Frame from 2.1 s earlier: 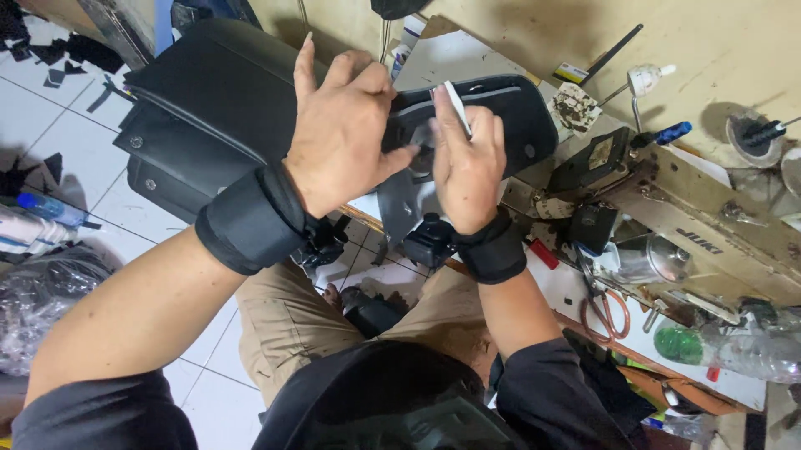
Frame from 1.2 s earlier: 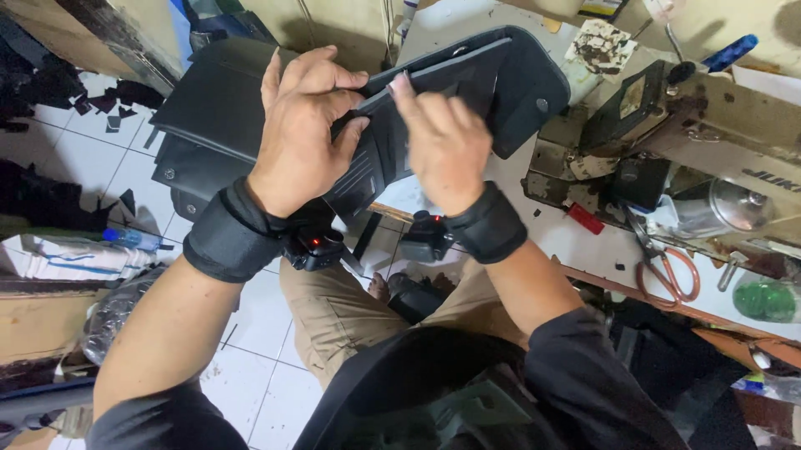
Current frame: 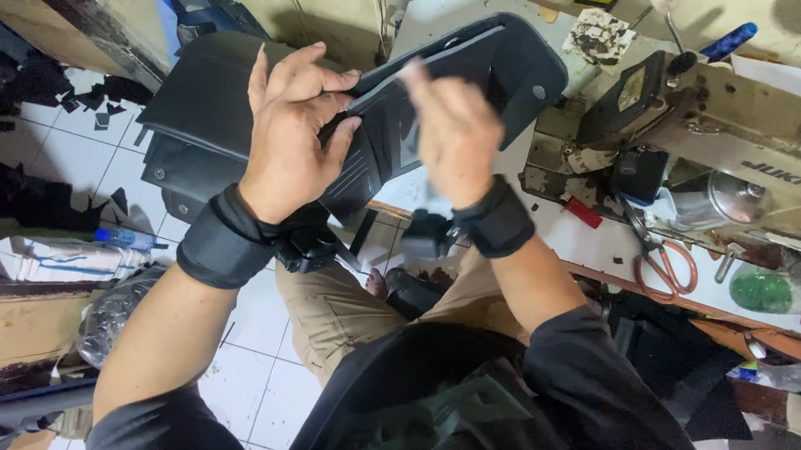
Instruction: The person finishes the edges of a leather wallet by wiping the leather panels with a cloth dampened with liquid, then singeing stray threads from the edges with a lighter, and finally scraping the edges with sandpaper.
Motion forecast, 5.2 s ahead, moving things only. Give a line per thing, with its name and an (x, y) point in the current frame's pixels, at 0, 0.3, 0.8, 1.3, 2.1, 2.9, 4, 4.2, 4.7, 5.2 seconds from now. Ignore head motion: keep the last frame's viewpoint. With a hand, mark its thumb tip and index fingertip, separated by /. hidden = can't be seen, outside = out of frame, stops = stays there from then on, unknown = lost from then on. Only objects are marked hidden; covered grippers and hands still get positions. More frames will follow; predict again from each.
small piece of sandpaper: (412, 69) (420, 63) (434, 51) (483, 29) (430, 56) (364, 106) (451, 60) (457, 53) (436, 70) (427, 81)
left hand: (351, 128)/(355, 103) (351, 127)/(354, 106) (350, 130)/(352, 108) (350, 134)/(350, 113) (353, 139)/(354, 119) stops
right hand: (422, 98)/(409, 62) (433, 92)/(421, 55) (460, 76)/(450, 35) (468, 71)/(458, 38) (452, 75)/(438, 40) (410, 121)/(380, 97) (461, 89)/(451, 54) (461, 93)/(445, 56) (444, 105)/(428, 67) (441, 114)/(423, 74)

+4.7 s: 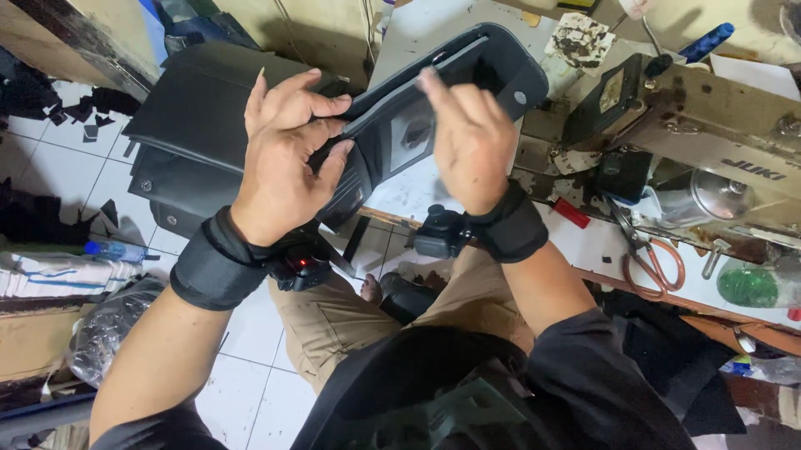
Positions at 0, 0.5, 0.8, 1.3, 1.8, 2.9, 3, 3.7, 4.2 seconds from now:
black leather wallet: (403, 122) (402, 124) (401, 124) (403, 126) (411, 111) (400, 123) (401, 122) (403, 120) (400, 102)
small piece of sandpaper: (425, 77) (417, 88) (425, 79) (430, 79) (378, 102) (424, 71) (425, 70) (503, 48) (477, 149)
left hand: (343, 152)/(346, 129) (343, 152)/(347, 132) (344, 152)/(347, 131) (345, 153)/(349, 133) (347, 154)/(354, 128) (343, 133)/(337, 117) (337, 139)/(334, 122) (335, 140)/(326, 126) (334, 108)/(318, 102)
right hand: (435, 112)/(418, 75) (432, 120)/(413, 81) (436, 116)/(417, 78) (457, 100)/(440, 64) (410, 130)/(382, 98) (436, 99)/(423, 71) (435, 100)/(421, 71) (510, 74)/(502, 47) (492, 162)/(481, 146)

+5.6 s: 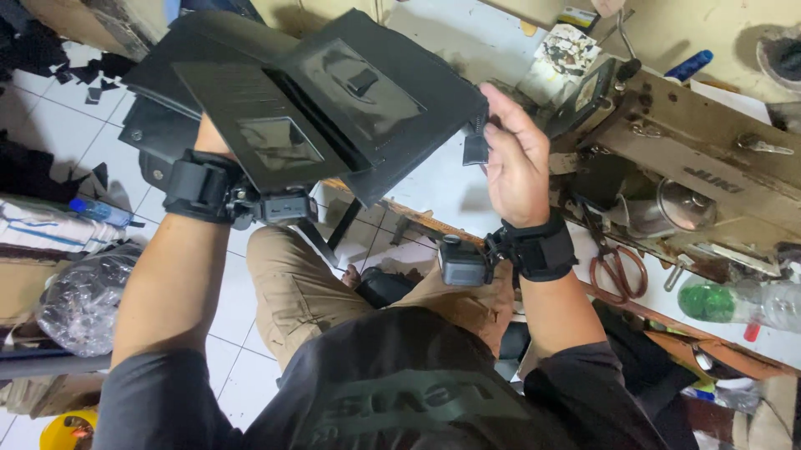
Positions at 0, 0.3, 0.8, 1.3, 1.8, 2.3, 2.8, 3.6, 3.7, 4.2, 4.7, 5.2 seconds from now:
black leather wallet: (344, 106) (331, 113) (331, 124) (366, 116) (354, 130) (349, 126) (354, 115) (344, 129) (343, 127) (357, 113) (394, 107) (389, 102)
small piece of sandpaper: hidden hidden hidden hidden hidden hidden hidden hidden hidden hidden (493, 162) (490, 180)
left hand: (252, 81)/(263, 74) (271, 86)/(278, 83) (274, 107)/(279, 100) (327, 149)/(331, 134) (269, 119)/(250, 89) (324, 103)/(303, 77) (346, 113)/(309, 81) (244, 94)/(255, 70) (265, 116)/(277, 97) (304, 138)/(304, 112) (306, 135)/(324, 118) (320, 143)/(327, 127)
right hand: (491, 131)/(483, 88) (472, 129)/(466, 85) (443, 134)/(438, 90) (446, 70)/(459, 22) (389, 86)/(366, 35) (356, 111)/(344, 65) (367, 112)/(347, 58) (406, 94)/(401, 80) (403, 91)/(399, 80) (411, 79)/(408, 67) (506, 164)/(505, 154) (493, 200)/(501, 185)

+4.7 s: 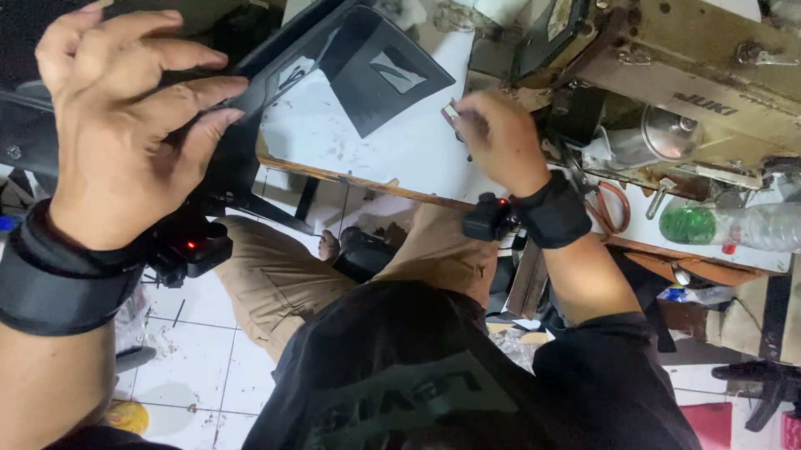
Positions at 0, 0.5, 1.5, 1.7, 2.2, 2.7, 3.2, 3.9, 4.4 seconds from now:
black leather wallet: (319, 69) (309, 65) (293, 67) (291, 68) (298, 68) (296, 64) (285, 56) (297, 70) (280, 90)
small piece of sandpaper: (451, 115) (449, 130) (402, 23) (368, 7) outside (350, 9) (289, 61) outside outside
left hand: (208, 124)/(226, 98) (229, 134)/(233, 112) (226, 134)/(228, 109) (221, 131)/(227, 112) (223, 132)/(237, 113) (227, 118)/(230, 100) (231, 123)/(237, 105) (229, 109)/(224, 103) (250, 138)/(235, 132)
right hand: (465, 115)/(463, 104) (455, 152)/(461, 134) (407, 53)/(397, 34) (378, 39)/(372, 3) (370, 39)/outside (366, 49)/(342, 0) (328, 77)/(303, 34) outside (323, 38)/outside

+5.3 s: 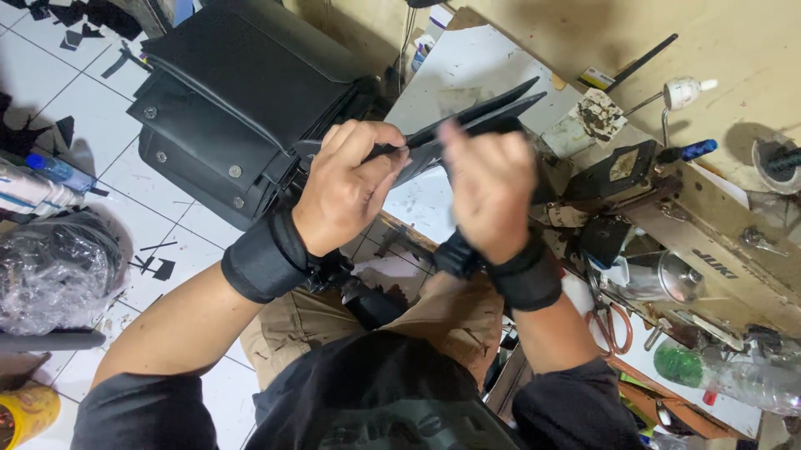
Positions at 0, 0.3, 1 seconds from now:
small piece of sandpaper: (448, 129) (425, 145) (430, 138)
right hand: (454, 158)/(438, 127) (446, 169)/(428, 133) (442, 169)/(425, 135)

